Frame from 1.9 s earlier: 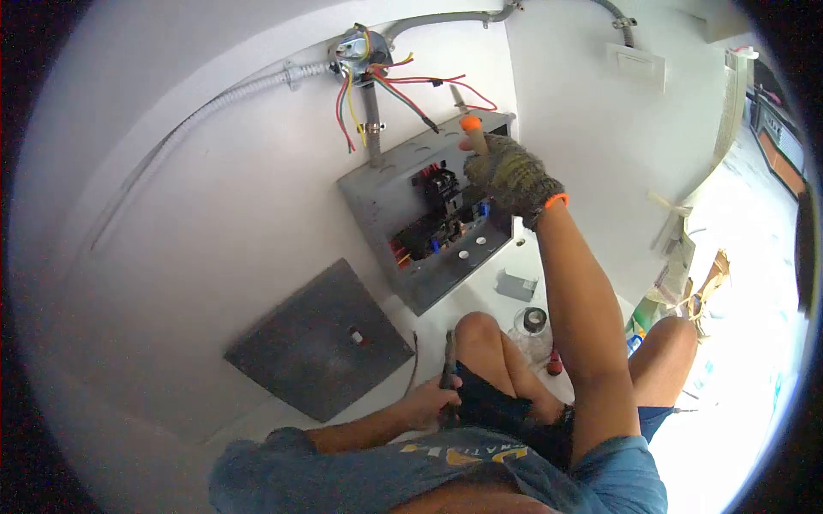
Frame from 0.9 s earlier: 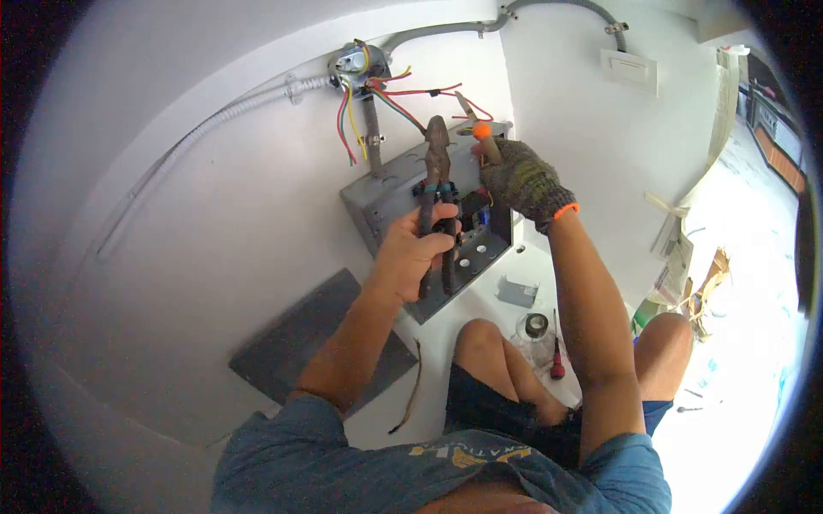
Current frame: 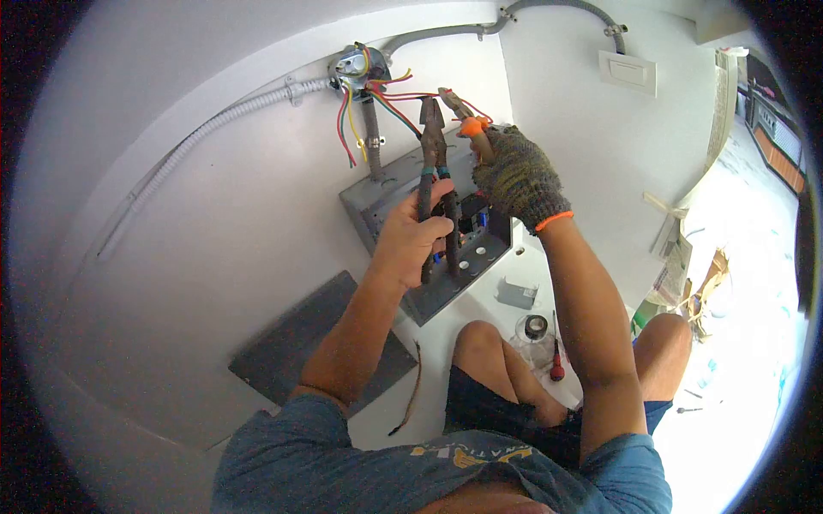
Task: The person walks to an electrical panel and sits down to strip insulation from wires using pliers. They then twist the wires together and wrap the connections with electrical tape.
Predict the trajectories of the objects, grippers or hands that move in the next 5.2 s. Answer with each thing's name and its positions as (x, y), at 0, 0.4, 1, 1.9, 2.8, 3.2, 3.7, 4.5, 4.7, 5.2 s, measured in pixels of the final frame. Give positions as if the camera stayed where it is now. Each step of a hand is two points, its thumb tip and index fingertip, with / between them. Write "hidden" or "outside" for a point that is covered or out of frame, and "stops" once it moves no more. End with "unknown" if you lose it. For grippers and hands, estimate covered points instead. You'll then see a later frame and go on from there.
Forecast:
large dark-handled lineman's pliers: (435, 170) (437, 167) (416, 167) (399, 174) (420, 182) (421, 180) (424, 179) (429, 196) (410, 206) (384, 159)
orange-handled cutting pliers: (473, 127) (469, 127) (468, 119) (453, 120) (448, 133) (451, 137) (453, 136) (469, 120) (454, 113) (443, 108)
pair of short red wires: (409, 96) (410, 96) (400, 98) (393, 102) (397, 110) (402, 111) (402, 105) (407, 100) (395, 97) (379, 88)
left hand: (449, 224)/(449, 187) (452, 226)/(450, 182) (417, 240)/(430, 187) (395, 245)/(411, 211) (423, 250)/(419, 236) (425, 247)/(425, 227) (425, 249)/(422, 236) (423, 260)/(443, 218) (404, 279)/(429, 221) (382, 223)/(404, 180)
right hand: (485, 164)/(479, 142) (475, 174)/(465, 131) (485, 160)/(472, 121) (472, 155)/(455, 124) (448, 157)/(448, 134) (447, 161)/(450, 143) (443, 164)/(449, 139) (468, 159)/(470, 128) (458, 145)/(458, 120) (453, 138)/(453, 117)

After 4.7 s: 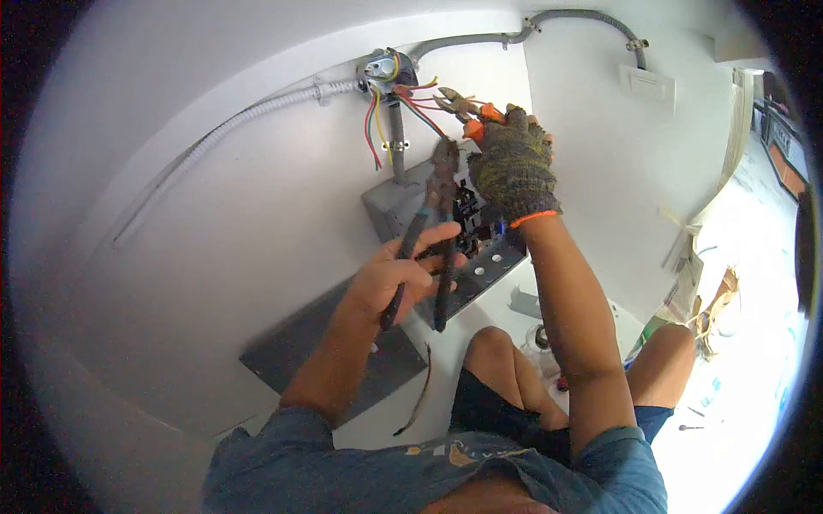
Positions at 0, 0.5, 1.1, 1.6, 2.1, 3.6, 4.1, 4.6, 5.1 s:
large dark-handled lineman's pliers: (435, 209) (406, 160) (411, 156) (405, 158) (391, 161) (440, 163) (439, 140) (537, 311) (547, 282)
orange-handled cutting pliers: (480, 122) (459, 113) (468, 119) (458, 124) (451, 113) (478, 127) (517, 144) (585, 312) (577, 336)
pair of short red wires: (423, 103) (408, 93) (410, 95) (410, 93) (406, 94) (417, 102) (445, 107) stops
left hand: (425, 279)/(452, 225) (406, 224)/(430, 184) (406, 220)/(427, 179) (398, 221)/(424, 185) (380, 225)/(411, 188) (425, 217)/(428, 208) (416, 197)/(418, 184) (516, 354)/(529, 337) (532, 336)/(532, 317)
right hand: (482, 153)/(483, 129) (477, 145)/(478, 125) (475, 148)/(472, 133) (463, 158)/(466, 132) (471, 145)/(469, 118) (466, 149)/(467, 133) (478, 148)/(483, 143) (573, 331)/(582, 320) (543, 283)/(539, 277)

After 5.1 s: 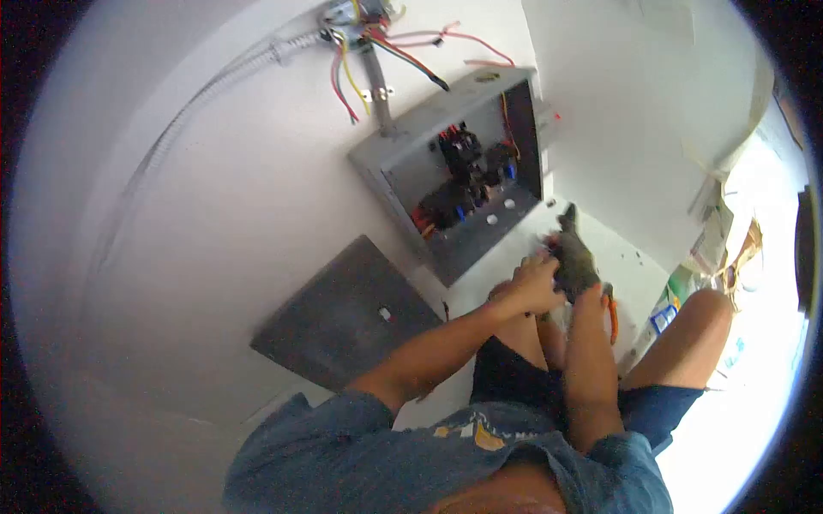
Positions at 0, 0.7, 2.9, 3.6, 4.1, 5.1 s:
large dark-handled lineman's pliers: (567, 234) hidden (581, 309) (581, 309) (581, 309) (526, 56)
pair of short red wires: (426, 41) (426, 43) (433, 60) (429, 59) stops
left hand: (553, 295)/(553, 272) (396, 23)/(387, 24) (430, 71)/(426, 63) (428, 66)/(424, 62) (443, 70)/(424, 71) (423, 75)/(424, 68)
right hand: (562, 233)/(558, 225) (531, 151)/(538, 125) (432, 47)/(443, 62) (445, 67)/(441, 63) (553, 174)/(551, 167) (562, 76)/(544, 34)

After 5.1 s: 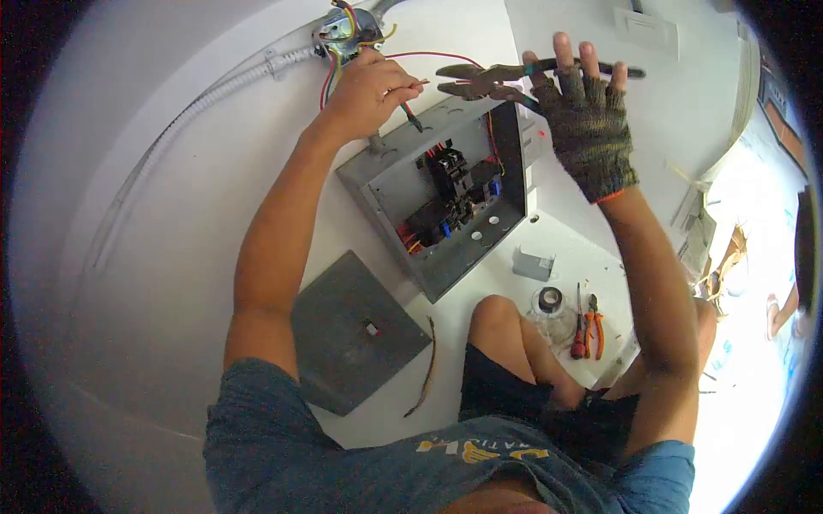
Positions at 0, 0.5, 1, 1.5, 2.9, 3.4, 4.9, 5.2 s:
large dark-handled lineman's pliers: (521, 81) (489, 64) (481, 68) (493, 146) (492, 118) (480, 62) (484, 104) (483, 57)
pair of short red wires: (419, 84) (412, 83) (406, 86) (416, 100) (406, 88) (412, 72) (412, 81) (415, 65)
left hand: (415, 94)/(416, 86) (411, 95)/(408, 89) (408, 97)/(406, 90) (410, 105)/(409, 97) (407, 94)/(402, 85) (405, 84)/(406, 79) (404, 87)/(406, 80) (406, 80)/(407, 75)
right hand: (550, 97)/(535, 56) (518, 53)/(507, 23) (513, 53)/(499, 16) (540, 181)/(531, 162) (543, 156)/(527, 157) (542, 65)/(528, 25) (539, 148)/(526, 134) (552, 56)/(537, 16)

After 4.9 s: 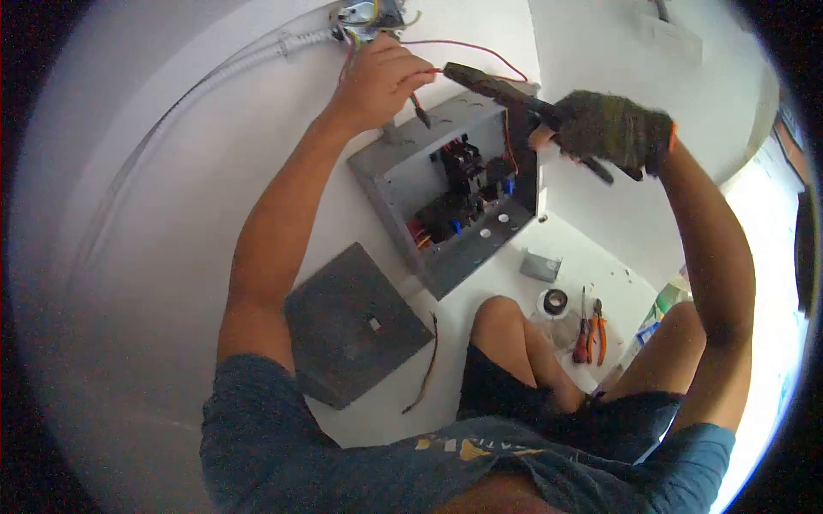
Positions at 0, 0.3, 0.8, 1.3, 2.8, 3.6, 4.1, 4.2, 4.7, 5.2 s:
large dark-handled lineman's pliers: (525, 103) (531, 53) (521, 83) (533, 40) (525, 38) (542, 43) (516, 118) (519, 111) (604, 295) (613, 313)
roll of black electrical tape: (554, 301) (554, 301) (554, 301) (554, 301) (554, 301) (554, 301) (554, 301) (554, 301) (554, 301) (560, 267)
pair of short red wires: (435, 71) (438, 55) (434, 60) (434, 48) (433, 47) (430, 42) (433, 69) (435, 61) (431, 53) (426, 44)
left hand: (425, 77)/(427, 69) (429, 70)/(429, 64) (426, 69)/(428, 63) (421, 62)/(427, 61) (418, 56)/(423, 58) (418, 50)/(422, 53) (422, 62)/(422, 60) (427, 62)/(425, 58) (467, 60)/(435, 54) (401, 22)/(374, 28)
right hand: (565, 151)/(551, 136) (585, 58)/(574, 15) (571, 107)/(557, 93) (584, 43)/(575, 0) (582, 49)/(568, 6) (582, 63)/(581, 29) (558, 155)/(543, 155) (563, 157)/(545, 165) (578, 311)/(583, 307) (552, 306)/(557, 302)

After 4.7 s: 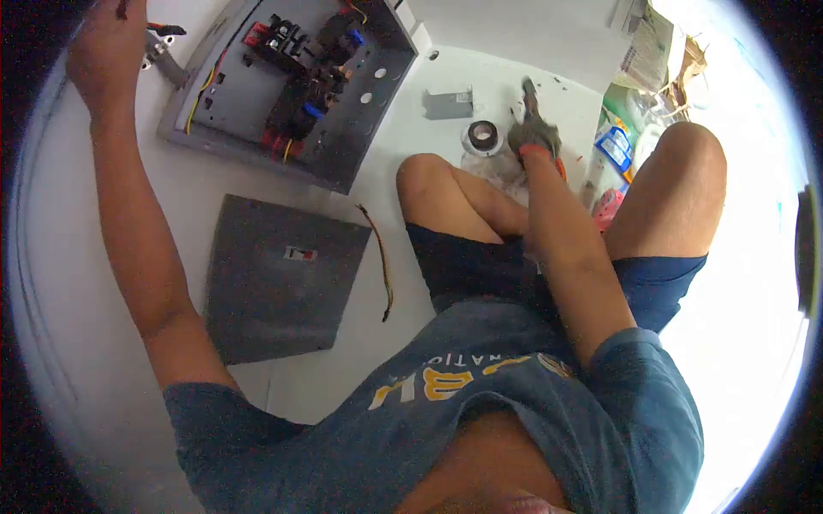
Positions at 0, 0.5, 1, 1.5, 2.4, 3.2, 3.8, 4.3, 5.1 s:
large dark-handled lineman's pliers: (531, 109) (552, 130) (552, 130) (552, 130) (552, 130) (552, 130) (552, 130) (552, 130) hidden
roll of black electrical tape: (482, 135) (457, 95) (383, 1) outside hidden hidden hidden (90, 72) (125, 40)
pair of short red wires: outside outside hidden hidden hidden hidden (148, 13) (134, 12) (123, 18)
right hand: (515, 136)/(520, 129) (482, 141)/(486, 134) (394, 59)/(393, 23) (377, 49)/(391, 9) outside unknown

